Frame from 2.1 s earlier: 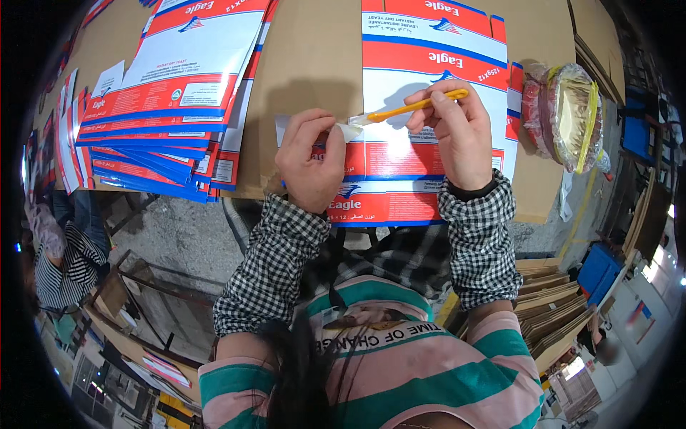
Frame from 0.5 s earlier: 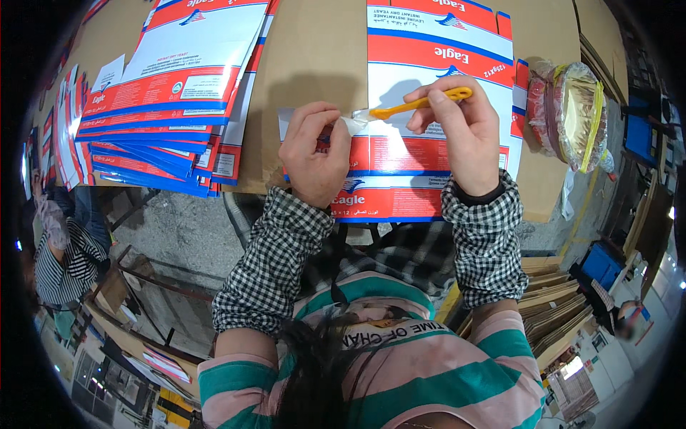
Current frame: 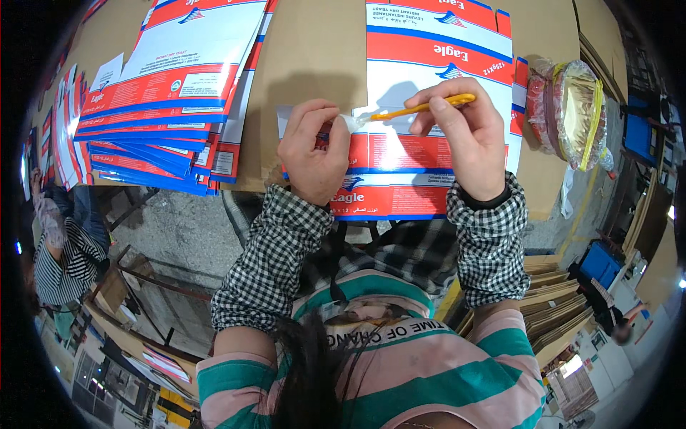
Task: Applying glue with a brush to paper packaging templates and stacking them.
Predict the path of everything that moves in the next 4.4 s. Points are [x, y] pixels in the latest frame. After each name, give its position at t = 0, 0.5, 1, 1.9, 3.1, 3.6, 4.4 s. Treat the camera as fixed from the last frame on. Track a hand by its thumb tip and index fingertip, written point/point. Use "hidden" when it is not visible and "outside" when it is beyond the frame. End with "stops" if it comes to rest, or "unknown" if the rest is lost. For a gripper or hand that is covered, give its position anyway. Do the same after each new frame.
yellow-handled glue brush: [416, 109] [427, 108] [417, 106] [425, 109] [418, 104] [463, 100] [554, 224]
red, white and blue Eagle carton template: [434, 77] [435, 78] [435, 78] hidden [438, 76] [441, 76] [447, 87]
right hand: [442, 100]/[435, 96] [462, 100]/[456, 96] [452, 92]/[443, 91] [459, 95]/[449, 94] [444, 92]/[436, 91] [502, 100]/[493, 92] [580, 244]/[579, 233]

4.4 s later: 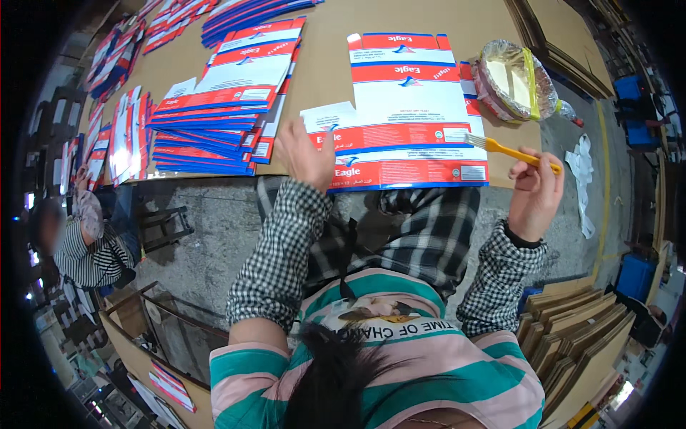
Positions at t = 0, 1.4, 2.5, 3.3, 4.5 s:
yellow-handled glue brush: [512, 152] [512, 118] [498, 76] [513, 90] [508, 119]
red, white and blue Eagle carton template: [407, 94] [233, 72] [264, 45] stops
red, white and blue Eagle carton template: hidden outside outside outside [402, 90]
left hand: [326, 132]/[305, 121] [158, 121]/[159, 121] [247, 47]/[239, 31] [285, 16]/[285, 9] [354, 146]/[335, 109]
right hand: [545, 159]/[540, 151] [554, 130]/[544, 120] [533, 77]/[522, 68] [552, 97]/[543, 87] [546, 122]/[537, 115]

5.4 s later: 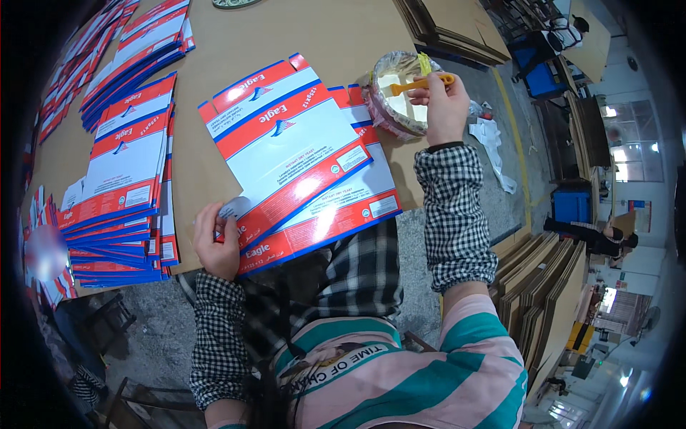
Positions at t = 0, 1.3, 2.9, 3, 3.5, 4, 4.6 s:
yellow-handled glue brush: [418, 85] [378, 138] [372, 154] [404, 154] [415, 148] [378, 149] [367, 148]
red, white and blue Eagle carton template: [287, 145] [287, 133] [274, 143] [298, 129] [303, 134] stops
left hand: [229, 218]/[221, 206] [244, 204]/[235, 187] [232, 221]/[223, 204] [247, 206]/[234, 181] [245, 201]/[244, 180] [252, 187]/[240, 181] [245, 177]/[238, 182]
right hand: [432, 73]/[429, 75] [413, 122]/[398, 122] [410, 136]/[393, 135] [448, 141]/[433, 141] [450, 141]/[433, 136] [411, 134]/[395, 132] [401, 129]/[385, 127]

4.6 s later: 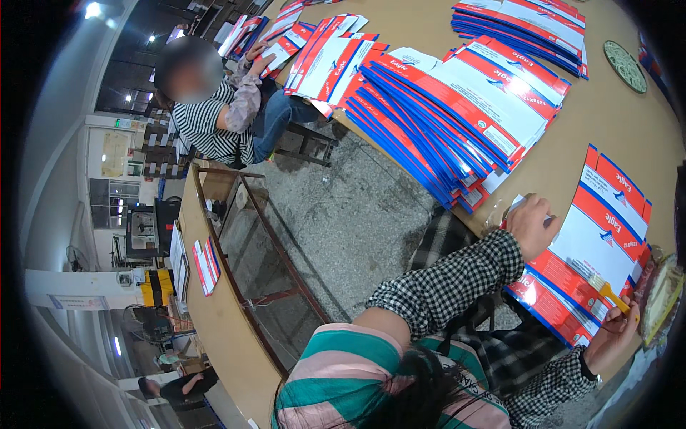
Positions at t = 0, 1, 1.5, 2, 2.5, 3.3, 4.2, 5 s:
yellow-handled glue brush: [613, 297] [612, 320] [608, 304] [597, 250] [591, 244] [595, 250] stops
red, white and blue Eagle carton template: [598, 240] [592, 224] [602, 232] [605, 233] [605, 233] [608, 236] stops
left hand: [555, 220]/[547, 216] [537, 208]/[531, 202] [549, 206]/[538, 209] [545, 226]/[544, 218] [545, 232]/[545, 223] [545, 235]/[546, 226] stops
right hand: [634, 313]/[631, 299] [632, 338]/[630, 329] [631, 317]/[629, 310] [621, 260]/[615, 255] [617, 246]/[610, 242] [617, 249]/[612, 245] stops

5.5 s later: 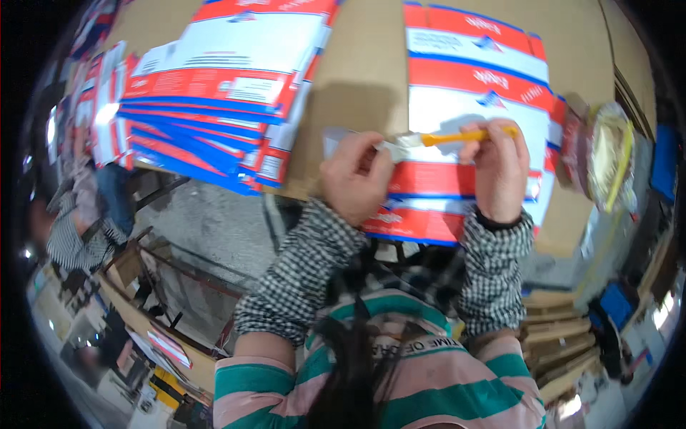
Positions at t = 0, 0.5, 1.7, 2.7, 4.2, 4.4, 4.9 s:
yellow-handled glue brush: [456, 136] [466, 146] [460, 133] [463, 137] [457, 136] [457, 138] [462, 147]
left hand: [384, 151]/[379, 140] [399, 149]/[394, 141] [378, 144]/[374, 131] [380, 149]/[377, 138] stops
right hand: [498, 128]/[487, 128] [511, 136]/[500, 132] [505, 126]/[493, 122] [496, 127]/[484, 125] [498, 125]/[484, 123] [496, 124]/[483, 123] [499, 133]/[486, 133]

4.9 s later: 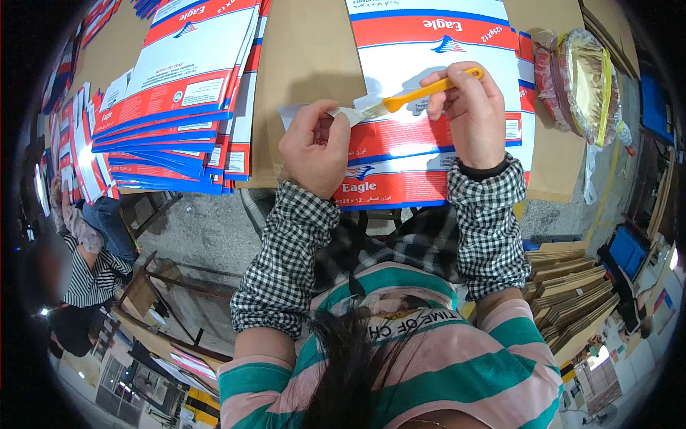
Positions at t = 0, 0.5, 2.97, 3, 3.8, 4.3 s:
yellow-handled glue brush: [422, 92] [444, 85] [557, 193] [556, 190] [576, 210] [570, 172]
red, white and blue Eagle carton template: [434, 62] [426, 51] [405, 57] [405, 58] [174, 5] [189, 37]
left hand: [341, 117]/[336, 105] [336, 108]/[330, 99] [320, 121]/[278, 115] [321, 120]/[280, 113] [82, 163]/[78, 158] [95, 122]/[92, 119]
right hand: [459, 69]/[445, 72] [489, 71]/[480, 73] [603, 215]/[589, 199] [603, 212]/[588, 195] [618, 245]/[612, 231] [624, 205]/[615, 189]

